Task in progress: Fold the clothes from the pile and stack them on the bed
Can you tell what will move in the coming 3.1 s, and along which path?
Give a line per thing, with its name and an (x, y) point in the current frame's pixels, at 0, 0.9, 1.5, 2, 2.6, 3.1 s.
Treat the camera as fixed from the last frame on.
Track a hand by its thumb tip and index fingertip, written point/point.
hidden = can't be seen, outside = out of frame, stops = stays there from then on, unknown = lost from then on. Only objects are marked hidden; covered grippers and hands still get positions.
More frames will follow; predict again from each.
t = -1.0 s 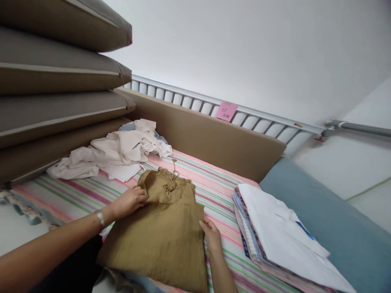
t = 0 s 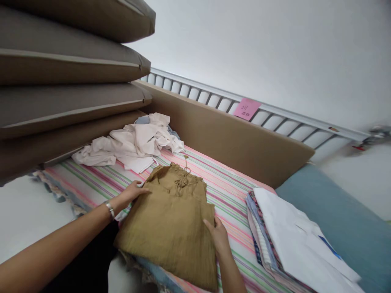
olive drawstring pants: (171, 224) (172, 222) (171, 227) (171, 231) (167, 217) (173, 212)
left hand: (151, 190)/(144, 184) (137, 226)/(137, 201) (122, 242)/(138, 214) (122, 230)/(133, 216) (156, 173)/(155, 165) (166, 165)/(163, 163)

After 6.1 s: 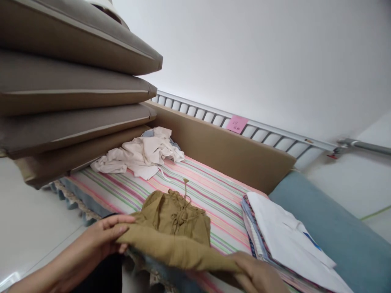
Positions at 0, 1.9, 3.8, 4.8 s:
olive drawstring pants: (177, 232) (227, 237) (200, 252) (186, 226)
left hand: (128, 226)/(134, 220) (187, 224)/(187, 222) (171, 210)/(173, 210) (160, 213)/(155, 208)
right hand: (230, 268)/(217, 263) (273, 201)/(261, 200) (228, 273)/(220, 252) unknown

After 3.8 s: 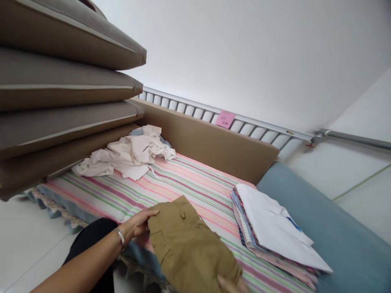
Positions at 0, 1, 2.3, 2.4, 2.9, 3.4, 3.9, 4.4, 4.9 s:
olive drawstring pants: (191, 248) (178, 223) stops
left hand: (161, 209)/(164, 209) (151, 213)/(146, 209) (156, 197)/(155, 199) (156, 197)/(155, 199) (155, 197)/(155, 199) (155, 198)/(155, 199) (155, 198)/(155, 199) (155, 198)/(155, 199) (151, 197)/(146, 196)

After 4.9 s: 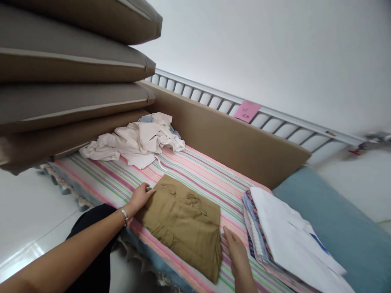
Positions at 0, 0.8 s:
olive drawstring pants: (183, 221) (212, 230)
left hand: (155, 189)/(150, 187) (193, 187)/(191, 186)
right hand: (224, 225)/(222, 228) (261, 251)/(250, 234)

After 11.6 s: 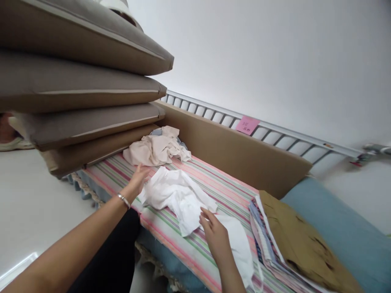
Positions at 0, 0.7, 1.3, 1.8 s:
white shirt: (186, 202) (191, 207) (190, 213) (190, 214)
left hand: (152, 169)/(147, 163) (148, 188)/(146, 186) (138, 187)/(137, 185) (132, 194)/(130, 191)
right hand: (204, 214)/(202, 208) (240, 254)/(247, 252) (260, 279)/(255, 279) (257, 264)/(254, 256)

